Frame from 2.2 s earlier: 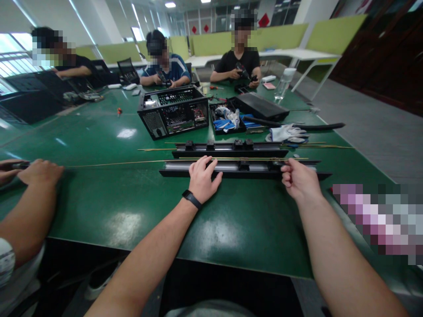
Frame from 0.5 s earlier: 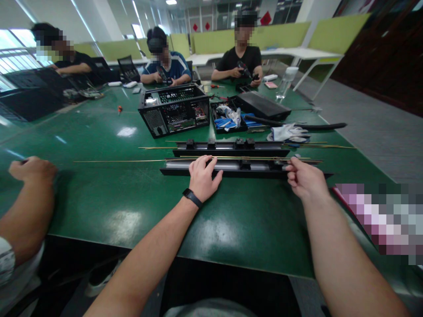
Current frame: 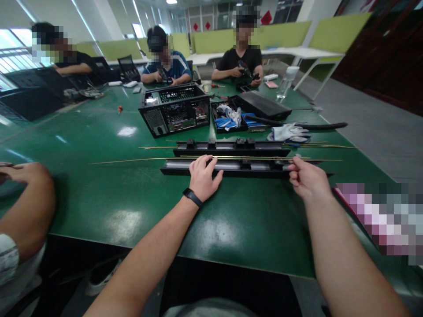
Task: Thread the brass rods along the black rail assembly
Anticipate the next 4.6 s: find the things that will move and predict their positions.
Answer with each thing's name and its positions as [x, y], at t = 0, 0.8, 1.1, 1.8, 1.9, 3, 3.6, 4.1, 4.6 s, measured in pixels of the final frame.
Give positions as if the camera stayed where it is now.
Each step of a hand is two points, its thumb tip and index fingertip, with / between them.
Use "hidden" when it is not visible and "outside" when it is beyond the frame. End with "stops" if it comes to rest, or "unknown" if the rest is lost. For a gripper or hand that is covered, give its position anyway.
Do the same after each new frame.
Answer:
long thin brass rod: [221, 158] [232, 158] [237, 159] [244, 158] [245, 159] [255, 159] [265, 159] [271, 159] [276, 160]
right hand: [292, 156]/[293, 162] [297, 157]/[295, 161] [302, 158]/[302, 162] [292, 156]/[293, 162] [296, 156]/[297, 162] [294, 159]/[293, 161] [304, 160]/[304, 162] stops

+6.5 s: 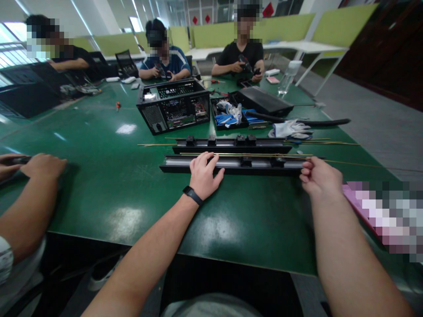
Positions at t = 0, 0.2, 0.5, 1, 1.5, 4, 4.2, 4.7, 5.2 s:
left hand: [221, 169]/[220, 156] [221, 169]/[220, 156] [221, 169]/[220, 156] [221, 169]/[220, 156] [222, 169]/[220, 157] [228, 179]/[228, 163] stops

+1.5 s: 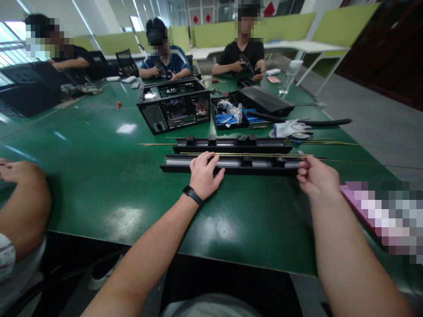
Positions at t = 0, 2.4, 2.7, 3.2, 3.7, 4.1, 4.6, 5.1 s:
long thin brass rod: [307, 158] hidden hidden [299, 157] [295, 158] [288, 157] [282, 156] [274, 156]
left hand: [222, 169]/[220, 157] [228, 179]/[229, 163] stops

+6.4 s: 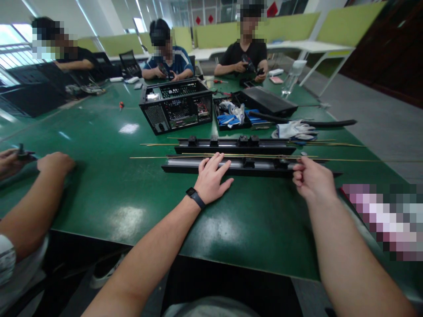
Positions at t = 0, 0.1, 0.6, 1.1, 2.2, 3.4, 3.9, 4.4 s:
long thin brass rod: [259, 158] [258, 158] [255, 158] [248, 158] [241, 157] [236, 156] [236, 159] [236, 162]
left hand: [230, 178]/[230, 163] [230, 178]/[231, 163] [230, 178]/[230, 163] [230, 178]/[230, 163] [230, 178]/[231, 163] [230, 179]/[229, 165] [234, 180]/[232, 171] [236, 182]/[234, 173]
right hand: [299, 156]/[299, 160] [295, 157]/[297, 160] [296, 156]/[296, 160] [293, 157]/[294, 160] [294, 154]/[295, 160] [296, 154]/[291, 171] [304, 156]/[294, 177] [310, 160]/[303, 167]

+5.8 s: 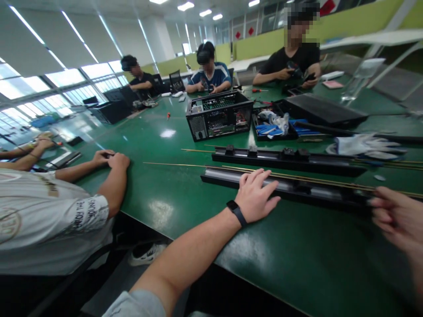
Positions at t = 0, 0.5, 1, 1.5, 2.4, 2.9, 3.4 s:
long thin brass rod: hidden [258, 173] [257, 172] [242, 171] [238, 170] [255, 172] hidden
black rail assembly: [281, 188] [280, 188] [298, 190] stops

